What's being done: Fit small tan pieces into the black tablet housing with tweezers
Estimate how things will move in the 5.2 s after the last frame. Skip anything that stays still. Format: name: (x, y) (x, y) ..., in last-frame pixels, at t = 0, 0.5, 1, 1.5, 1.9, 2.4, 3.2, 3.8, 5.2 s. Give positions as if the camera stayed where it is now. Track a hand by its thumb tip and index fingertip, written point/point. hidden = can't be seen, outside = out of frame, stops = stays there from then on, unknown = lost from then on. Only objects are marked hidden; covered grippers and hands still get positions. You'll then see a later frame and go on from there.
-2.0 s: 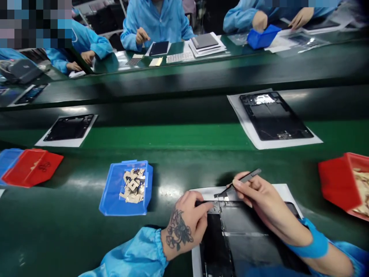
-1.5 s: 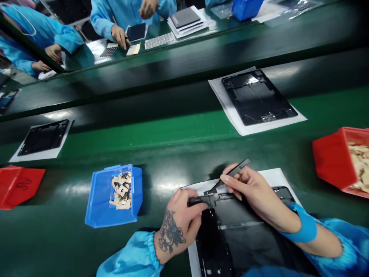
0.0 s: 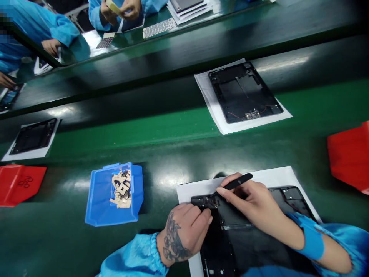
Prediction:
black tweezers: (234, 184) (233, 184) (234, 191) (242, 194) (239, 187) (238, 185) (244, 181) (234, 209) (241, 191)
left hand: (208, 218)/(211, 213) (212, 228)/(211, 209) (205, 211)/(206, 199) (204, 211)/(206, 199) (205, 211)/(206, 199) (206, 211)/(207, 199) (219, 225)/(217, 199) (219, 225)/(214, 204) (213, 221)/(214, 202)
right hand: (219, 189)/(221, 190) (219, 189)/(221, 190) (221, 193)/(222, 194) (230, 197)/(231, 196) (226, 189)/(228, 191) (225, 187)/(228, 192) (227, 183)/(223, 179) (223, 209)/(216, 209) (225, 192)/(224, 190)

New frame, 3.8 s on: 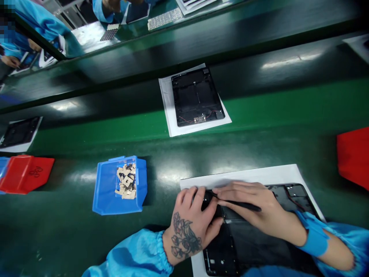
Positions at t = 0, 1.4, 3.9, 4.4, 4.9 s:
black tweezers: (236, 203) (245, 186) hidden hidden hidden
black tablet housing: (258, 230) (258, 230) (220, 93) (211, 95) (211, 95)
white paper sheet: (257, 225) (257, 225) (220, 96) (212, 98) (212, 98)
left hand: (220, 218)/(216, 198) (214, 214)/(217, 196) (280, 50)/(276, 21) (282, 178)/(279, 150) (276, 170)/(272, 150)
right hand: (225, 203)/(218, 202) (228, 186)/(227, 185) unknown

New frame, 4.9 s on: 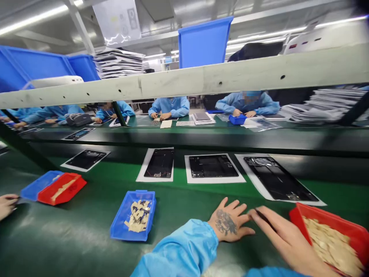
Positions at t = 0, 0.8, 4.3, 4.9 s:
black tablet housing: (277, 178) hidden outside outside
white paper sheet: (275, 180) hidden outside outside
small tan-backed piece with wire: hidden hidden (131, 197) outside
left hand: (256, 232)/(252, 216) (247, 218)/(249, 216) (131, 197)/(127, 203) outside

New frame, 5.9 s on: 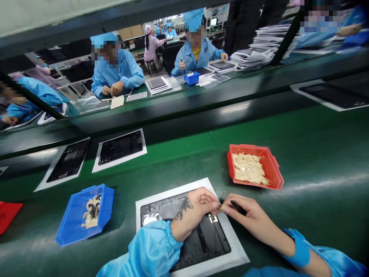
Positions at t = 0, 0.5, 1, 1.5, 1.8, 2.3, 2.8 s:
black tweezers: (238, 207) (238, 204) (308, 180) (280, 179) (277, 180) (274, 181) (266, 183)
small tan-backed piece with wire: (220, 208) (221, 206) (279, 167) (259, 175) (254, 174) (252, 175) (251, 176)
left hand: (225, 204)/(217, 204) (224, 206)/(215, 206) (241, 165)/(242, 167) (262, 174)/(251, 175) (259, 172)/(250, 172) (253, 175)/(253, 176) (251, 177)/(248, 181)
right hand: (222, 206)/(227, 216) (223, 203)/(230, 213) (292, 171)/(281, 176) (266, 173)/(261, 184) (259, 175)/(254, 177) (256, 175)/(251, 182) (256, 178)/(252, 184)

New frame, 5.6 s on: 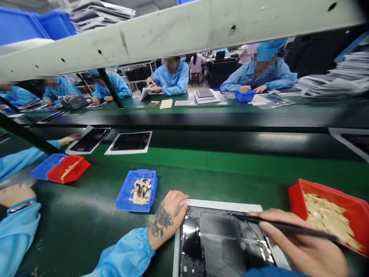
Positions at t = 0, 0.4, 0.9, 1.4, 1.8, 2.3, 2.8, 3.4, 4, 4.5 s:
black tweezers: (285, 227) (217, 198) (214, 200) (214, 202) (214, 204) (213, 206) (213, 206) (212, 208) (216, 210) (218, 205)
small tan-backed piece with wire: (236, 216) (202, 208) (194, 206) (195, 207) stops
left hand: (186, 203)/(191, 201) (191, 218)/(196, 216) (189, 217)/(195, 214) (192, 223)/(196, 220) (193, 226)/(197, 221) (192, 226)/(197, 220) (192, 225)/(196, 217) (190, 219)/(194, 213) stops
right hand: (259, 227)/(256, 222) (212, 194)/(216, 200) (206, 196)/(210, 202) (203, 202)/(207, 207) (204, 205)/(206, 209) (204, 206)/(206, 210) (205, 205)/(206, 210) (204, 207)/(205, 208) (207, 210)/(209, 210) (207, 205)/(211, 208)

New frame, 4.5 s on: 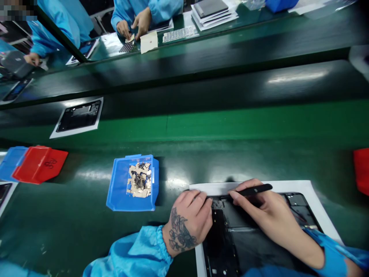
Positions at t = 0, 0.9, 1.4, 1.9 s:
black tweezers: (249, 192) (258, 189) (245, 200) (243, 221)
left hand: (210, 211)/(213, 201) (219, 220)/(222, 198) (217, 221)/(221, 203) (217, 220)/(219, 207)
right hand: (232, 193)/(236, 193) (241, 189)/(239, 185) (230, 201)/(230, 201) (233, 215)/(222, 214)

